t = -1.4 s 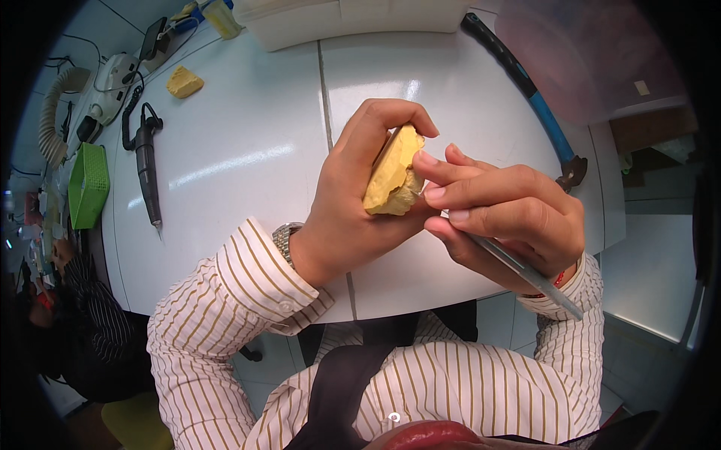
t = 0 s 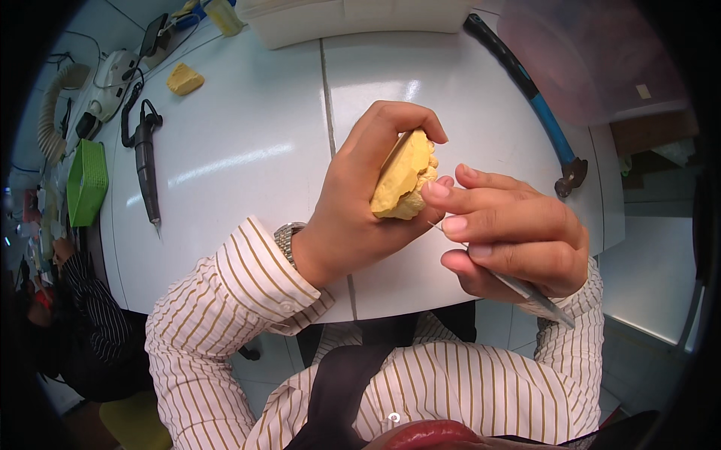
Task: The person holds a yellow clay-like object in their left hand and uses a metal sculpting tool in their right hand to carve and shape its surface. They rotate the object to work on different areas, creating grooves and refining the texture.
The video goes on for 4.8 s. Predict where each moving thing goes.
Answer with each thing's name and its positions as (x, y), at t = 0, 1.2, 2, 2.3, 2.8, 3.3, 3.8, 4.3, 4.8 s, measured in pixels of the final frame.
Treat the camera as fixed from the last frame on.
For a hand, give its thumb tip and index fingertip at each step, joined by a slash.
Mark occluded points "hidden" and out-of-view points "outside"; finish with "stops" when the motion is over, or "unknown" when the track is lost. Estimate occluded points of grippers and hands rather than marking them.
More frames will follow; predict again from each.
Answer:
yellow dental cast: (404, 175) (393, 194) (394, 197) (394, 197) (393, 196) (395, 197) (399, 187) (402, 162) (413, 174)
metal sculpting knife: (507, 279) (525, 238) (516, 239) (519, 240) (521, 241) (527, 244) (528, 239) (523, 255) (516, 259)
left hand: (445, 194)/(435, 134) (418, 219)/(431, 168) (423, 219)/(428, 176) (419, 224)/(426, 172) (419, 224)/(425, 174) (424, 225)/(432, 172) (430, 221)/(437, 152) (435, 203)/(426, 105) (443, 217)/(412, 104)
right hand: (440, 255)/(473, 249) (456, 219)/(486, 219) (446, 219)/(479, 219) (449, 218)/(479, 224) (449, 223)/(481, 226) (450, 223)/(479, 224) (463, 219)/(492, 212) (468, 219)/(498, 216) (462, 227)/(490, 225)

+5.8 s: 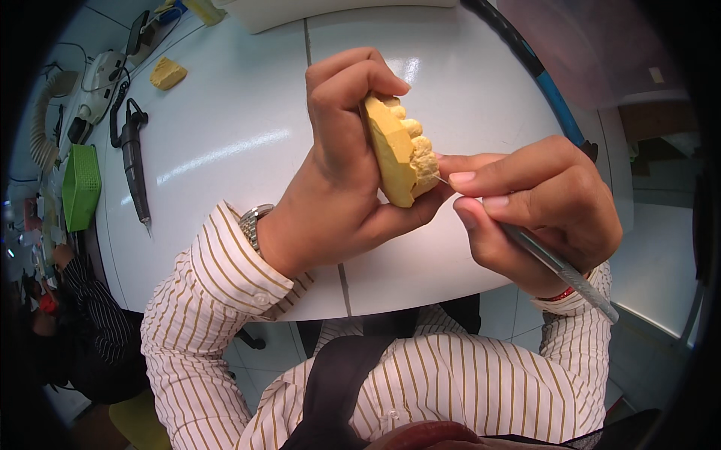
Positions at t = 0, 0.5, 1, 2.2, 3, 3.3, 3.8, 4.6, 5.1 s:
yellow dental cast: (401, 151) (402, 151) (400, 148) (421, 207) (330, 66) (352, 44) (327, 167) (364, 181) (358, 160)
metal sculpting knife: (528, 244) (527, 244) (528, 242) (580, 227) (508, 69) (477, 31) (462, 64) (453, 54) (534, 87)
left hand: (435, 188)/(397, 70) (436, 189)/(399, 71) (432, 184)/(399, 73) (457, 276)/(458, 119) (287, 15)/(389, 25) outside (305, 153)/(421, 137) (386, 208)/(407, 164) (406, 212)/(407, 137)
right hand: (460, 201)/(495, 204) (457, 204)/(491, 202) (463, 193)/(495, 201) (535, 201)/(578, 189) (440, 20)/(451, 27) outside/(409, 8) (371, 36)/(378, 56) (410, 7)/(381, 41) (469, 22)/(460, 9)

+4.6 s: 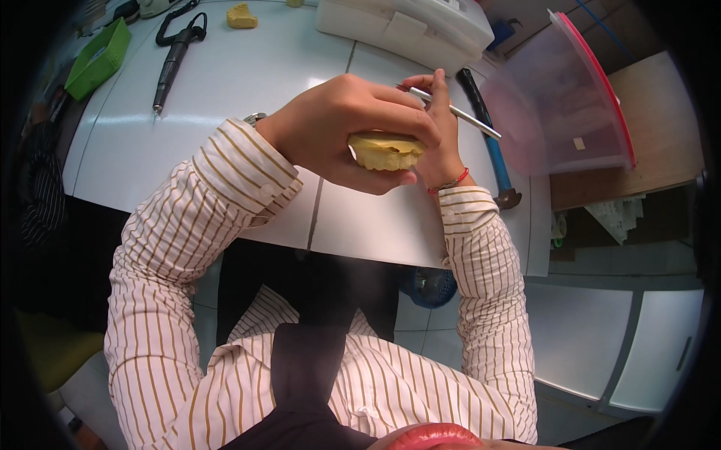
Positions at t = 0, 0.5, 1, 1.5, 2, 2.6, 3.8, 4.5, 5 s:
yellow dental cast: (385, 151) (391, 134) (394, 104) (394, 103) (395, 105) (396, 105) (394, 84) (416, 126) (418, 127)
metal sculpting knife: (453, 110) (503, 128) (461, 183) (454, 182) (454, 183) (456, 181) (504, 157) (499, 167) (488, 194)
left hand: (390, 176)/(419, 148) (408, 178)/(426, 132) (414, 123)/(425, 94) (410, 123)/(418, 90) (414, 124)/(418, 94) (414, 121)/(418, 94) (426, 114)/(423, 95) (437, 174)/(434, 112) (429, 178)/(436, 112)
right hand: (443, 71)/(411, 84) (483, 88)/(481, 80) (415, 145)/(445, 136) (407, 142)/(427, 133) (408, 143)/(427, 135) (408, 144)/(428, 136) (495, 105)/(485, 108) (462, 134)/(483, 119) (443, 160)/(463, 156)

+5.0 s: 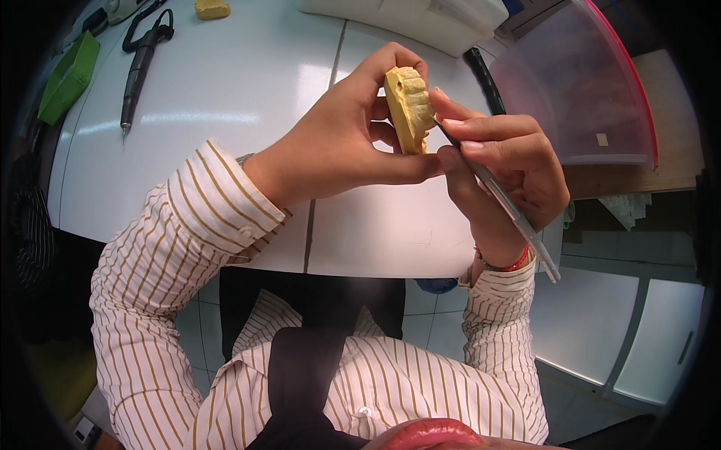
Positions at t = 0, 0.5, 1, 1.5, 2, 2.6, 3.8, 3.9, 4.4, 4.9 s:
yellow dental cast: (409, 109) (423, 143) (424, 164) (420, 165) (417, 157) (415, 157) (409, 137) (417, 147) (426, 152) (413, 148)
metal sculpting knife: (499, 196) (515, 190) (512, 250) (506, 254) (503, 247) (498, 246) (533, 169) (533, 190) (529, 220) (520, 227)
left hand: (425, 171)/(432, 89) (435, 212)/(454, 130) (418, 242)/(458, 139) (409, 246)/(440, 152) (403, 217)/(456, 115) (404, 220)/(452, 121) (441, 227)/(424, 101) (443, 233)/(437, 115) (440, 223)/(447, 123) (436, 201)/(425, 117)
right hand: (441, 151)/(467, 148) (460, 165)/(491, 150) (459, 214)/(499, 218) (454, 220)/(495, 220) (449, 204)/(491, 209) (443, 206)/(489, 211) (500, 129)/(510, 121) (498, 166)/(520, 150) (477, 222)/(520, 195) (462, 218)/(504, 198)

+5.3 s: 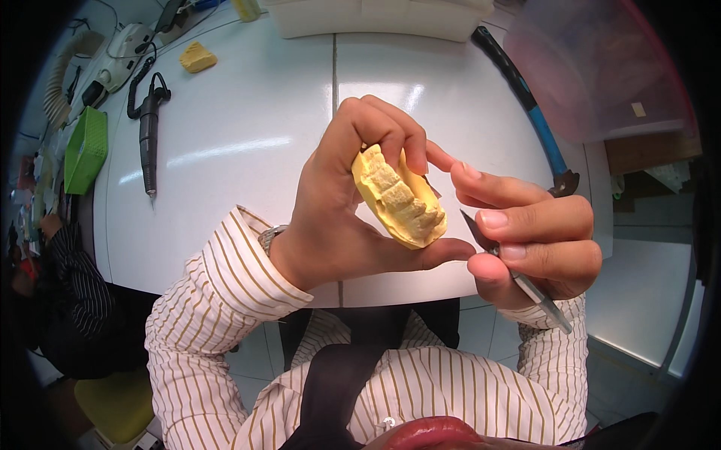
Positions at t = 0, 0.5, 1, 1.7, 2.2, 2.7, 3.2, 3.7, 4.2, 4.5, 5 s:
yellow dental cast: (399, 197) (397, 192) (379, 142) (328, 67) (311, 53) (346, 115) (390, 193) (359, 194) (348, 190) (375, 191) (373, 201)
metal sculpting knife: (517, 273) (509, 283) (548, 207) (458, 106) (435, 108) (495, 73) (489, 79) (489, 81) (493, 83) (524, 137) (482, 251)
left hand: (452, 251)/(401, 159) (449, 231)/(407, 155) (440, 194)/(388, 108) (354, 66)/(350, 31) (276, 25)/(339, 31) (319, 58)/(394, 91) (381, 112)/(454, 162) (333, 94)/(431, 169) (324, 85)/(425, 160) (341, 97)/(446, 172) (310, 113)/(436, 121)
right hand: (455, 278)/(508, 247) (444, 281)/(493, 250) (549, 180)/(520, 128) (422, 84)/(434, 71) (414, 83)/(420, 74) (470, 35)/(445, 44) (459, 44)/(437, 53) (454, 51)/(437, 57) (460, 47)/(441, 55) (512, 87)/(476, 73) (413, 238)/(456, 216)

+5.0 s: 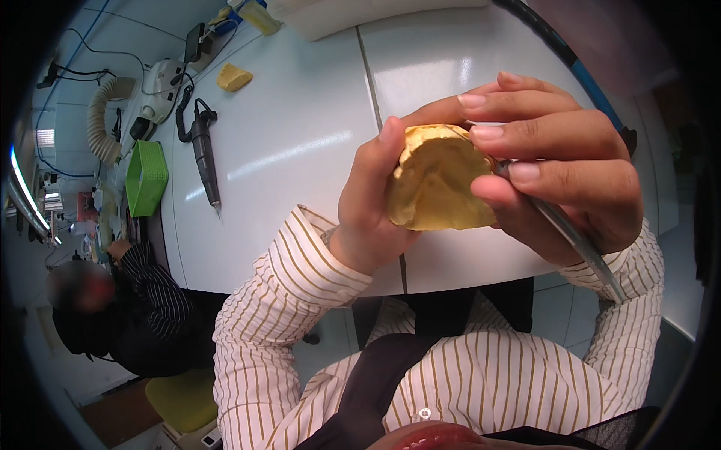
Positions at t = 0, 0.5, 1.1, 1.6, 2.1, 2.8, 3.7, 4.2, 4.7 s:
yellow dental cast: (439, 180) (446, 189) (449, 187) (450, 181) (447, 183) (451, 183) (450, 183) (437, 128) (484, 153)
metal sculpting knife: (552, 217) (523, 237) (522, 232) (527, 221) (527, 226) hidden hidden (557, 168) (560, 168)
left hand: (365, 99)/(488, 94) (391, 99)/(483, 85) (397, 100)/(480, 86) (395, 94)/(486, 88) (399, 98)/(485, 93) (406, 95)/(482, 92) (407, 96)/(487, 93) (385, 92)/(451, 72) (428, 107)/(510, 110)
right hand: (483, 212)/(522, 179) (459, 223)/(493, 203) (467, 216)/(489, 198) (461, 217)/(496, 187) (465, 220)/(492, 192) unknown

